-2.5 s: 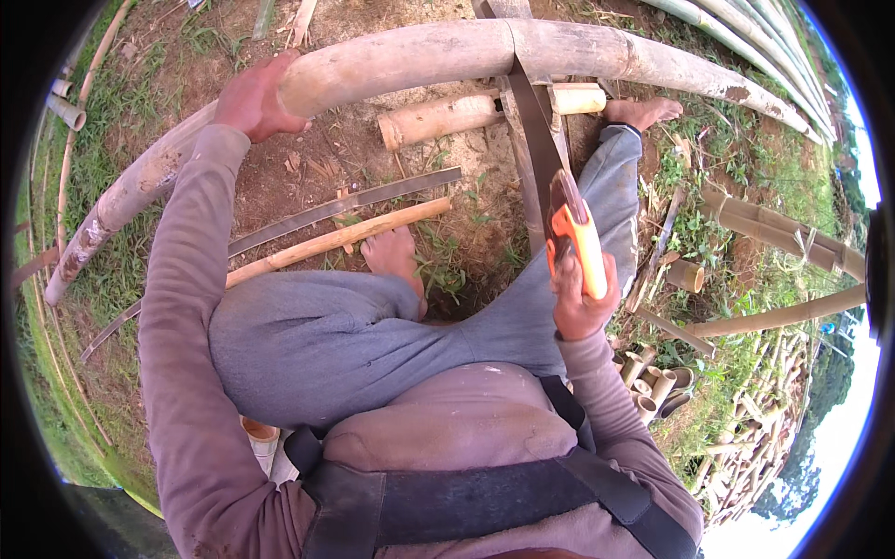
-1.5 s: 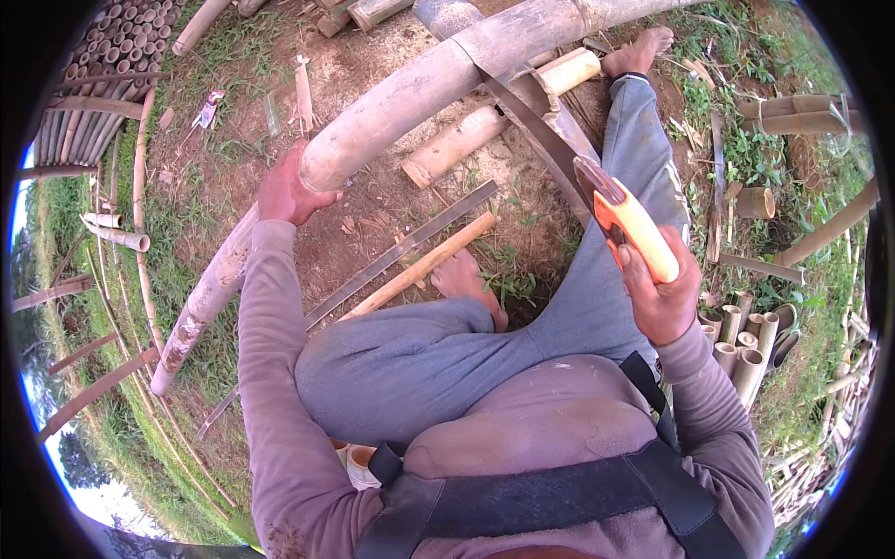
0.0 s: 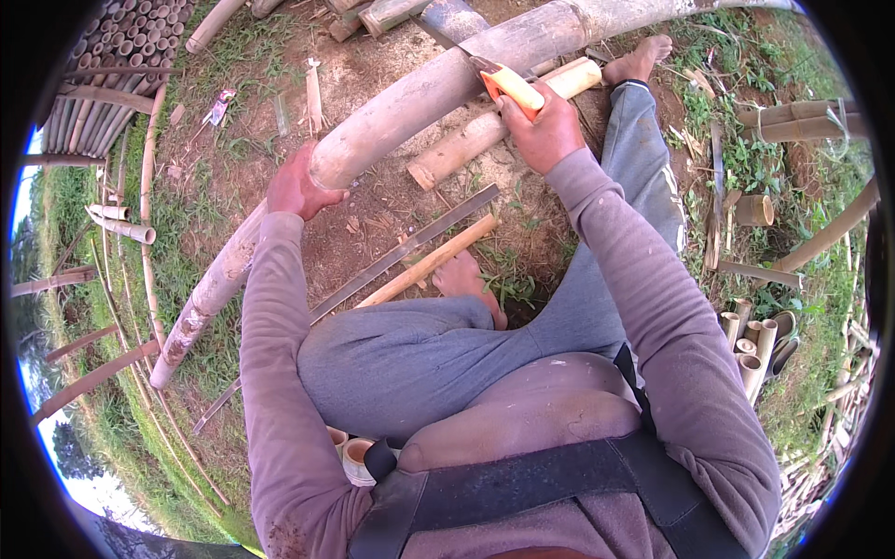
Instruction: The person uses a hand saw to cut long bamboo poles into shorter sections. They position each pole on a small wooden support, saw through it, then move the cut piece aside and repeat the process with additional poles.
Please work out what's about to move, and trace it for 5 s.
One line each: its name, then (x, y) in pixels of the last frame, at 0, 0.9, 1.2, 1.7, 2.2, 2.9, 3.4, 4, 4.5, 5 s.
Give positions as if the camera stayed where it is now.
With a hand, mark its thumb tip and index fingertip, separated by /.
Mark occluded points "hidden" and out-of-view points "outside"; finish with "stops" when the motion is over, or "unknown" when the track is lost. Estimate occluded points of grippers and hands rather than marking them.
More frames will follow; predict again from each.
hand saw with orange handle: (489, 73) (555, 166) (508, 104) (487, 82) (481, 74) (498, 116) (480, 105) (497, 130) (478, 100) (480, 116)
shorter pale bamboo section: (319, 170) (318, 181) (317, 177) (320, 175) (323, 175) (319, 183) (318, 179) (314, 186) (320, 176) (328, 189)
left hand: (339, 193)/(313, 143) (340, 203)/(309, 150) (342, 201)/(310, 148) (343, 198)/(315, 147) (341, 196)/(315, 145) (335, 195)/(309, 147) (339, 200)/(314, 152) (333, 199)/(309, 150) (339, 197)/(315, 147) (345, 212)/(321, 161)
right hand: (500, 101)/(516, 97) (578, 226)/(587, 213) (527, 147)/(542, 140) (506, 116)/(522, 110) (495, 109)/(512, 106) (526, 157)/(539, 149) (513, 148)/(529, 143) (531, 178)/(544, 167) (508, 142)/(524, 134) (500, 148)/(516, 144)

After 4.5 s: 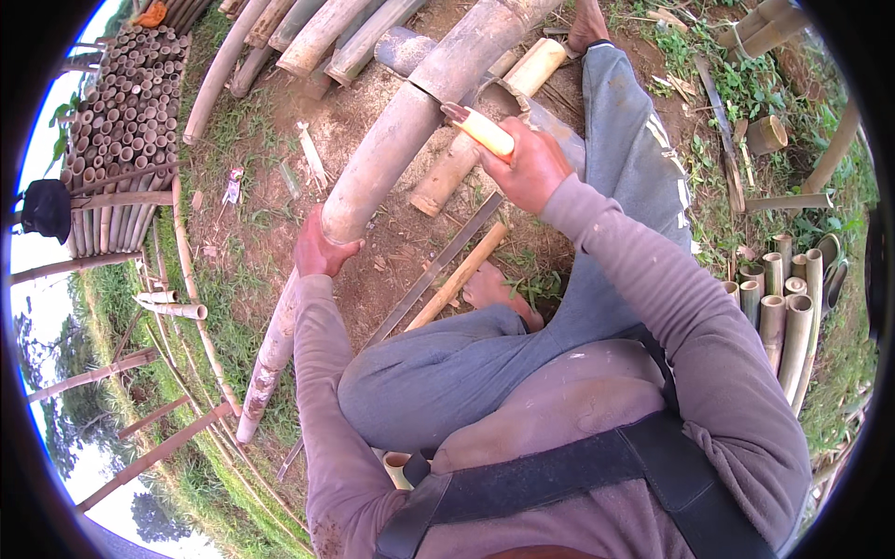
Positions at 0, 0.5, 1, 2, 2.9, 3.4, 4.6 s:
hand saw with orange handle: (457, 115) (466, 126) (501, 175) (511, 172) stops
shorter pale bamboo section: (336, 226) (347, 235) (352, 263) (321, 380) (338, 426) (404, 553) (404, 526)
left hand: (357, 241)/(324, 201) (368, 252)/(334, 212) (383, 265)/(348, 226) (323, 396)/(317, 358) (335, 463)/(323, 423) outside (391, 518)/(384, 521)
right hand: (481, 153)/(496, 140) (482, 158)/(498, 149) (528, 212)/(534, 173) (529, 151)/(528, 140) (420, 62)/(423, 65) (311, 421)/(309, 408) (391, 482)/(353, 483)

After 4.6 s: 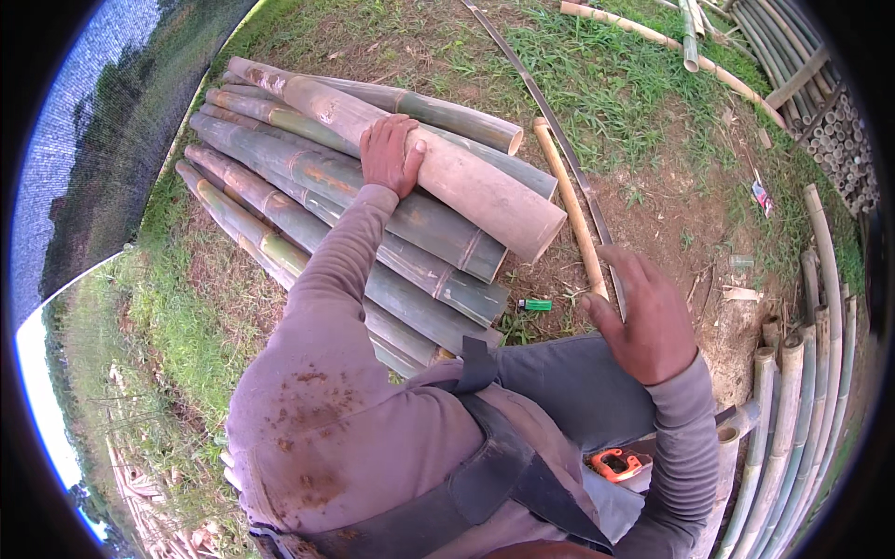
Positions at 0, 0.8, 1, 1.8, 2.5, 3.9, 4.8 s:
hand saw with orange handle: (632, 458) (632, 458) (632, 458) (632, 458) (632, 458) (654, 451) (654, 450)
shorter pale bamboo section: (392, 140) (359, 149) (364, 157) (334, 191) (320, 247) (332, 223) (332, 223)
long pale bamboo pole: (720, 496) (720, 496) (720, 496) (720, 496) (720, 496) (720, 496) (708, 548)
left hand: (426, 142)/(415, 121) (379, 124)/(372, 121) (375, 133)/(372, 127) (343, 163)/(341, 149) (332, 246)/(315, 224) (598, 264)/(613, 230) (713, 445)/(705, 439)
right hand: (592, 303)/(610, 246) (512, 294)/(493, 241) (523, 300)/(500, 251) (491, 326)/(473, 282) (477, 337)/(483, 283) (629, 456)/(634, 450) (687, 548)/(692, 531)

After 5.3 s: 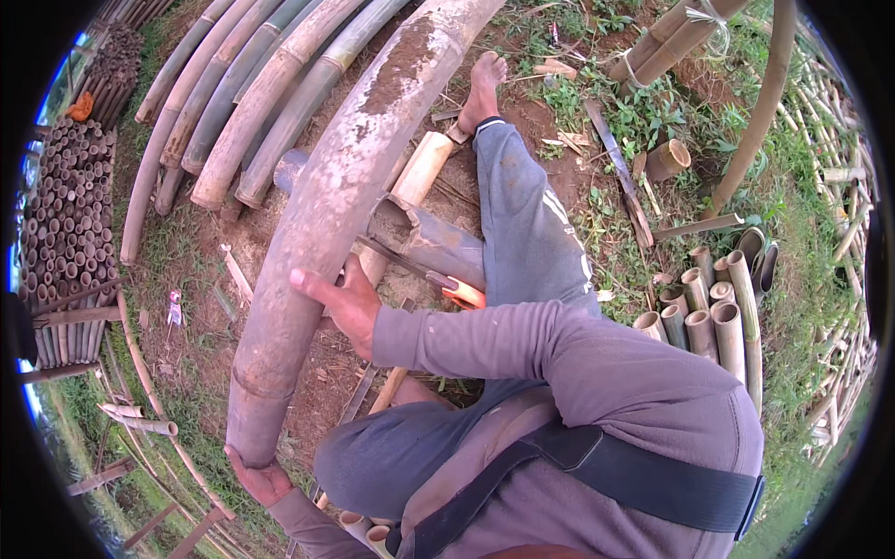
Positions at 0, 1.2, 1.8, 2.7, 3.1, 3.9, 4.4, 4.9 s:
long pale bamboo pole: (343, 182) (321, 246) (277, 319) (252, 360) stops
thin flat bamboo strip: (357, 398) (357, 398) (357, 398) (357, 398) (308, 494) (296, 524) (255, 537) (250, 527)
left hand: (224, 450)/(230, 434) (266, 529)/(253, 495) (259, 493)/(236, 443) (265, 438)/(271, 432) (334, 422)/(334, 440) (316, 465)/(323, 466) (262, 466)/(267, 468) (255, 460)/(256, 458)
right hand: (312, 250)/(328, 245) (447, 116)/(413, 148) (270, 275)/(269, 276) (330, 218)/(278, 200) (317, 227)/(273, 206) (409, 322)/(375, 307) (384, 324)/(350, 313) (381, 318)/(350, 312)

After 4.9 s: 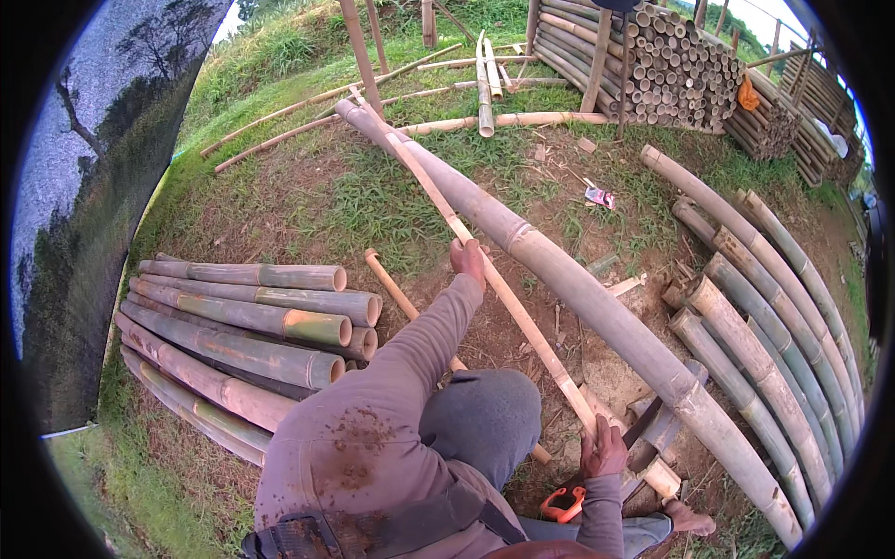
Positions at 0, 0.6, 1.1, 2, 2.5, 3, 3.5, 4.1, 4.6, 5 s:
hand saw with orange handle: (632, 435) (632, 435) (632, 435) (632, 435) (632, 435) (593, 476) (617, 488) (642, 426) (658, 400) (621, 443)
long pale bamboo pole: (573, 282) (573, 282) (573, 282) (638, 349) (629, 329) (624, 336) (634, 344) stops
thin flat bamboo strip: (461, 233) (450, 223) (511, 247) (599, 295) (595, 290) (592, 291) (583, 281) stops
left hand: (473, 239)/(472, 239) (454, 225)/(454, 225) (474, 223)/(463, 216) (574, 285)/(586, 276) (576, 279)/(587, 270) (576, 288)/(586, 278) (580, 295)/(592, 285) stops
right hand: (584, 438)/(600, 416) (582, 403)/(596, 380) (616, 373)/(630, 355) (642, 522)/(652, 523) outside (548, 498)/(558, 508) (562, 540)/(563, 539) (600, 456)/(614, 458) (618, 432)/(623, 437) (581, 471)/(591, 473)

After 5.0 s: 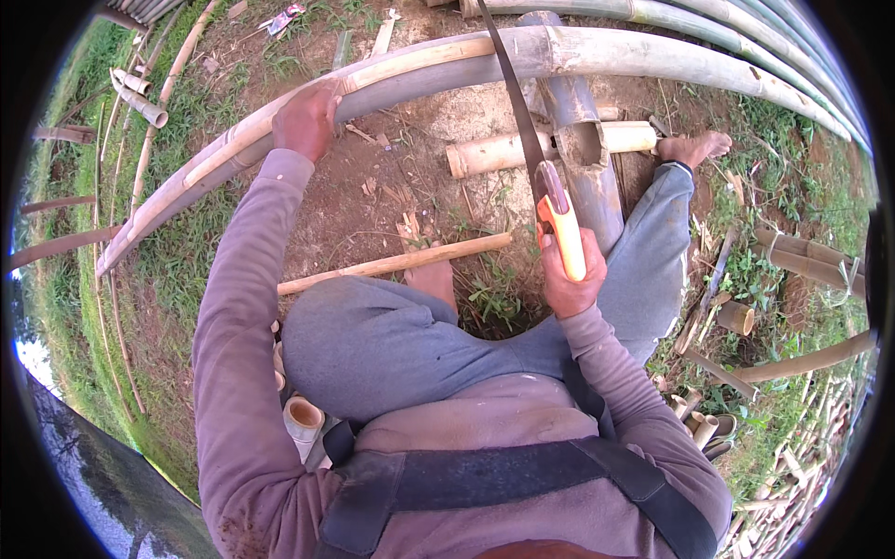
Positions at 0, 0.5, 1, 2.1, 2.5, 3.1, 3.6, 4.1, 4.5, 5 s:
hand saw with orange handle: (540, 168) (546, 182) (530, 86) (545, 149) (528, 48) (527, 39) (535, 48) (540, 115) (559, 212) (551, 189)
long pale bamboo pole: (441, 70) (445, 69) (334, 101) (434, 65) (441, 66) (439, 66) (442, 65) (434, 67) stops
thin flat bamboo strip: (294, 105) (297, 101) (242, 250) (285, 241) stops
left hand: (334, 102)/(332, 85) (338, 98)/(337, 81) (376, 203)/(373, 181) (341, 123)/(326, 76) (350, 122)/(334, 72) (350, 119)/(335, 69) (352, 122)/(339, 70) (350, 119)/(336, 69) (341, 126)/(329, 73) (340, 123)/(328, 70)
right hand: (541, 229)/(552, 219) (548, 239)/(555, 231) (546, 152)/(551, 152) (553, 225)/(579, 190) (541, 100)/(558, 77) (534, 76)/(550, 56) (544, 113)/(559, 90) (553, 177)/(571, 146) (564, 282)/(586, 245) (554, 258)/(579, 219)

